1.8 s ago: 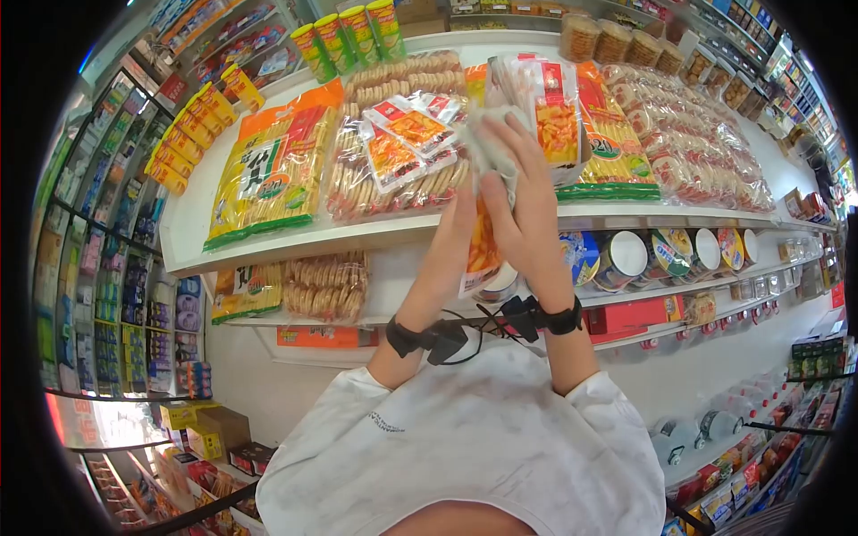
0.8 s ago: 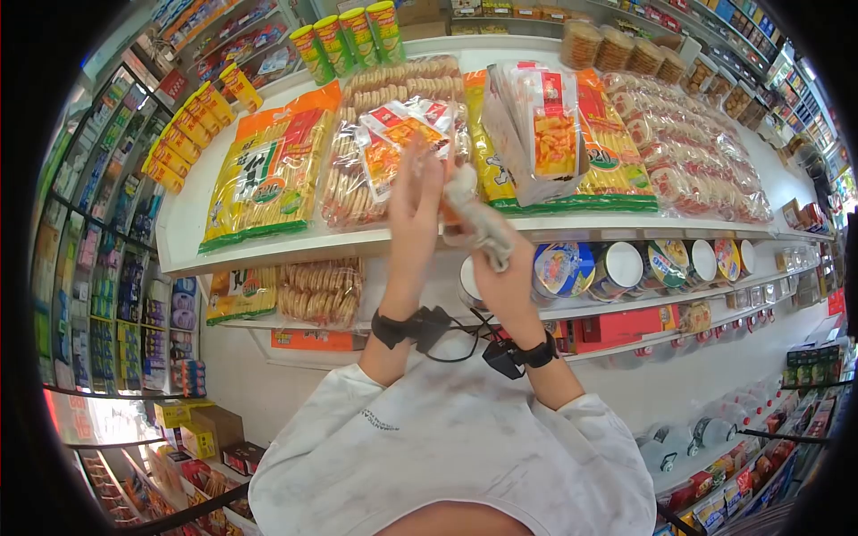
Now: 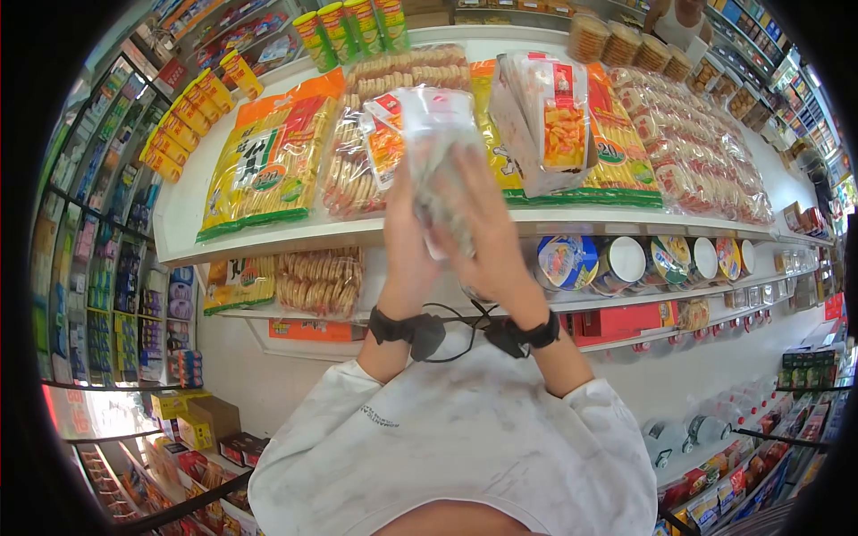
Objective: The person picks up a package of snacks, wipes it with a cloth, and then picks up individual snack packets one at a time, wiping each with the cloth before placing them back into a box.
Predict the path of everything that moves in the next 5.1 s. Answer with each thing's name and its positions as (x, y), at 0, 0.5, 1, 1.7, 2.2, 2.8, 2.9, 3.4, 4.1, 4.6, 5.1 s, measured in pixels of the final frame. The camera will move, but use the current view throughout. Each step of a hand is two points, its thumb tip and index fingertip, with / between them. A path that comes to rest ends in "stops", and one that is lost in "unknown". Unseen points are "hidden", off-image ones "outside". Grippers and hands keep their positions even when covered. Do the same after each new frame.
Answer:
grey wiping cloth: (440, 190) (504, 215) (503, 190) (495, 218) (529, 224) (560, 243) (573, 245) (572, 232) (504, 211) (535, 176) (516, 207)
white and orange snack packet: (437, 147) (460, 145) (475, 175) (426, 178) (402, 122) (401, 131) stops
white and orange snack packet: (564, 123) (564, 123) (564, 123) (564, 123) (564, 123) (574, 129) (578, 129) (553, 169) (521, 159) (510, 219) (419, 151)
left hand: (398, 161)/(433, 149) (450, 167)/(447, 144) (435, 185)/(480, 185) (430, 169)/(432, 161) (391, 125)/(366, 110) (570, 116)/(544, 86) (574, 116)/(548, 87) (536, 150)/(534, 129) (459, 187)/(502, 164) (487, 203)/(520, 185) (393, 130)/(405, 110)
right hand: (441, 220)/(444, 172) (491, 223)/(482, 212) (474, 221)/(492, 165) (468, 224)/(470, 212) (526, 217)/(522, 209) (559, 244)/(555, 227) (575, 243)/(572, 227) (559, 238)/(557, 213) (483, 248)/(505, 178) (521, 199)/(529, 146) (506, 229)/(512, 192)

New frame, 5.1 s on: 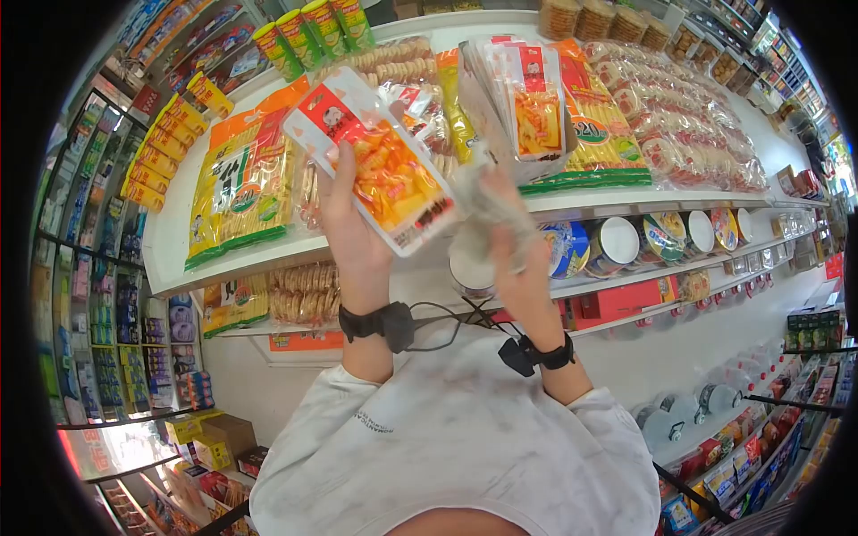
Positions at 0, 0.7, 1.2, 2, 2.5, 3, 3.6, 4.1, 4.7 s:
grey wiping cloth: (489, 208) (492, 201) (530, 175) (512, 218) (490, 199) (497, 231) (522, 218) (534, 231) (567, 237)
white and orange snack packet: (375, 163) (499, 166) (501, 208) (466, 139) (466, 234) (434, 176) (369, 116) (365, 128) (365, 128)
white and orange snack packet: (538, 110) (538, 110) (538, 110) (538, 110) (538, 110) (538, 110) (538, 110) (538, 110) (494, 57)
left hand: (344, 146)/(357, 120) (456, 192)/(482, 160) (485, 192)/(506, 168) (471, 175)/(416, 129) (475, 216)/(485, 196) (424, 175)/(433, 170) (395, 147)/(364, 124) (456, 111)/(453, 104) (476, 75)/(471, 72)
right hand: (480, 232)/(484, 192) (480, 233)/(489, 170) (517, 196)/(538, 143) (482, 237)/(491, 195) (484, 213)/(484, 160) (471, 233)/(468, 209) (507, 216)/(511, 205) (510, 245)/(521, 225) (549, 236)/(557, 225)

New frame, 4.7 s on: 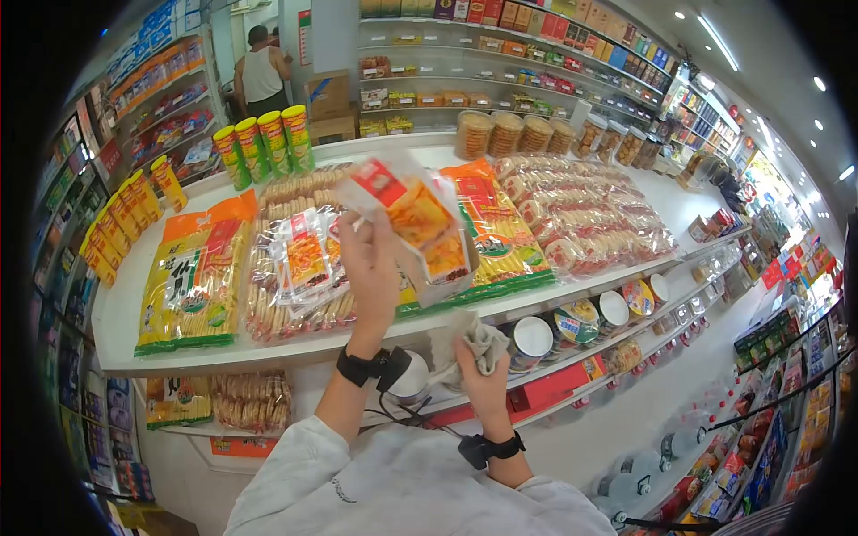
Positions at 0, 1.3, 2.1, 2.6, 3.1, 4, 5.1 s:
grey wiping cloth: (473, 342) (450, 376) (398, 337) (373, 336) (414, 335) (417, 317) (414, 350)
white and orange snack packet: (406, 204) (423, 308) (414, 287) (386, 286) (376, 295) (402, 339) (312, 257)
left hand: (392, 220)/(389, 217) (392, 299)/(380, 273) (367, 315)/(379, 293) (340, 312)/(367, 282) (335, 299)/(353, 276) (389, 332)/(401, 300) (322, 243)/(310, 230)
right hand: (458, 343)/(465, 333) (456, 343)/(446, 324) (412, 366)/(423, 321) (370, 373)/(368, 321) (422, 322)/(408, 301) (401, 332)/(416, 282) (402, 352)/(400, 336)

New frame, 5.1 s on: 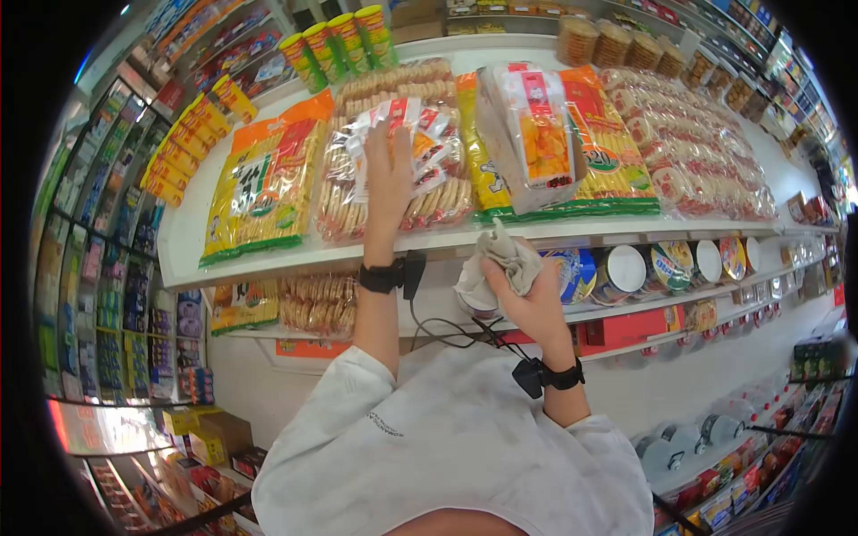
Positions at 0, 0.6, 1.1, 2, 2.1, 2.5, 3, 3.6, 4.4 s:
grey wiping cloth: (501, 263) (551, 253) (592, 242) (524, 271) (529, 260) (579, 236) (500, 282) (484, 252) (524, 262)
white and orange snack packet: (543, 134) (556, 134) (512, 95) (554, 195) (554, 188) (525, 237) (512, 207) (497, 258) (441, 224)
left hand: (402, 135)/(390, 121) (541, 132)/(516, 116) (497, 121)/(483, 109) (491, 211)/(510, 177) (484, 223)/(528, 192) (528, 268)/(515, 212) (458, 215)/(490, 176) (435, 218)/(483, 204) (388, 199)/(412, 172)
right hand: (487, 264)/(487, 244) (538, 253)/(542, 234) (608, 243)/(599, 225) (523, 272)/(547, 202) (512, 270)/(543, 177) (608, 229)/(567, 197) (472, 285)/(496, 225) (476, 255)/(479, 199) (507, 257)/(499, 238)

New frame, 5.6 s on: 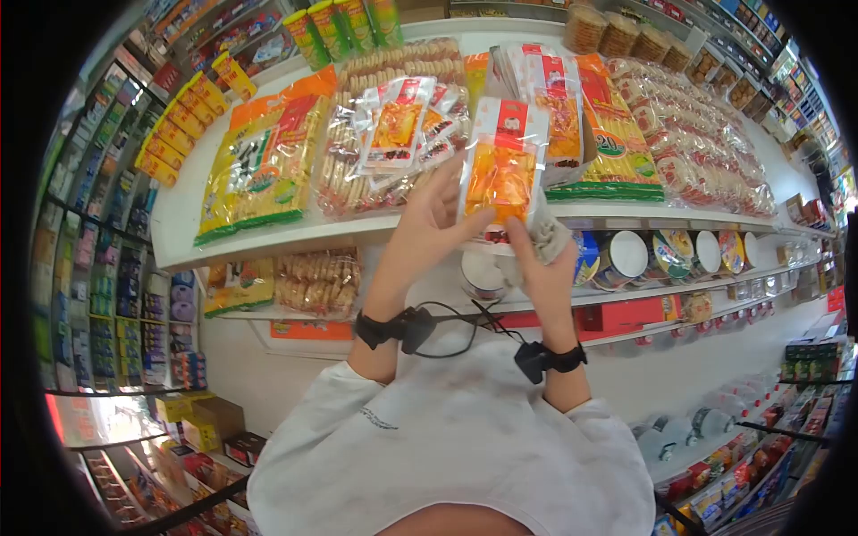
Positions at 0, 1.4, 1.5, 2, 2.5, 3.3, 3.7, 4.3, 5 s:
grey wiping cloth: (542, 237) (599, 238) (612, 231) (575, 239) (574, 201) (554, 228) (535, 230) (503, 222) (489, 212)
white and orange snack packet: (503, 172) (393, 123) stops
white and orange snack packet: (559, 114) (565, 99) (551, 80) (511, 187) (539, 214) (493, 190) (541, 155) (543, 171) (477, 137)
left hand: (493, 217)/(474, 156) (545, 84)/(527, 77) (531, 80)/(524, 76) (525, 189)/(515, 138) (526, 212)/(562, 197) (459, 163)/(460, 140) (500, 163)/(461, 116) (465, 178)/(503, 156) (452, 155)/(462, 129)
right hand: (509, 226)/(509, 217) (603, 235)/(601, 218) (625, 233)/(622, 216) (552, 219)/(549, 206) (552, 229)/(575, 169) (533, 237)/(546, 197) (534, 254)/(539, 206) (487, 250)/(506, 187) (483, 237)/(493, 184)

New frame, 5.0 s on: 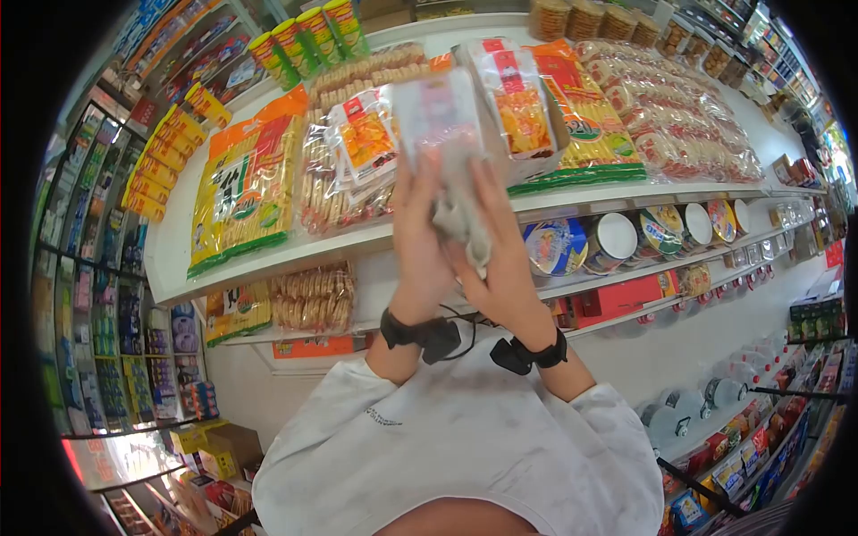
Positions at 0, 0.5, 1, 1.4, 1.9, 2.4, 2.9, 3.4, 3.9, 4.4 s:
grey wiping cloth: (461, 214) (506, 211) (546, 215) (487, 231) (508, 223) (531, 220) (554, 213) (533, 209) (540, 204) (516, 157)
white and orange snack packet: (442, 141) (422, 165) (502, 127) (379, 111) (375, 118) (364, 122) stops
white and orange snack packet: (519, 107) (519, 107) (519, 107) (519, 107) (519, 107) (521, 102) (518, 92) (476, 164) (426, 154) (491, 196)
left hand: (417, 163)/(427, 135) (388, 166)/(389, 127) (460, 178)/(424, 132) (374, 139)/(368, 122) (404, 115)/(367, 97) (529, 104)/(480, 73) (489, 82)/(458, 72) (447, 145)/(454, 129) (396, 154)/(417, 127) (503, 209)/(505, 169)
right hand: (459, 240)/(461, 186) (504, 219)/(499, 198) (512, 215)/(521, 188) (484, 250)/(481, 219) (507, 240)/(504, 218) (525, 234)/(521, 210) (565, 224)/(565, 206) (522, 218)/(517, 199) (503, 236)/(513, 197) (503, 177)/(509, 132)

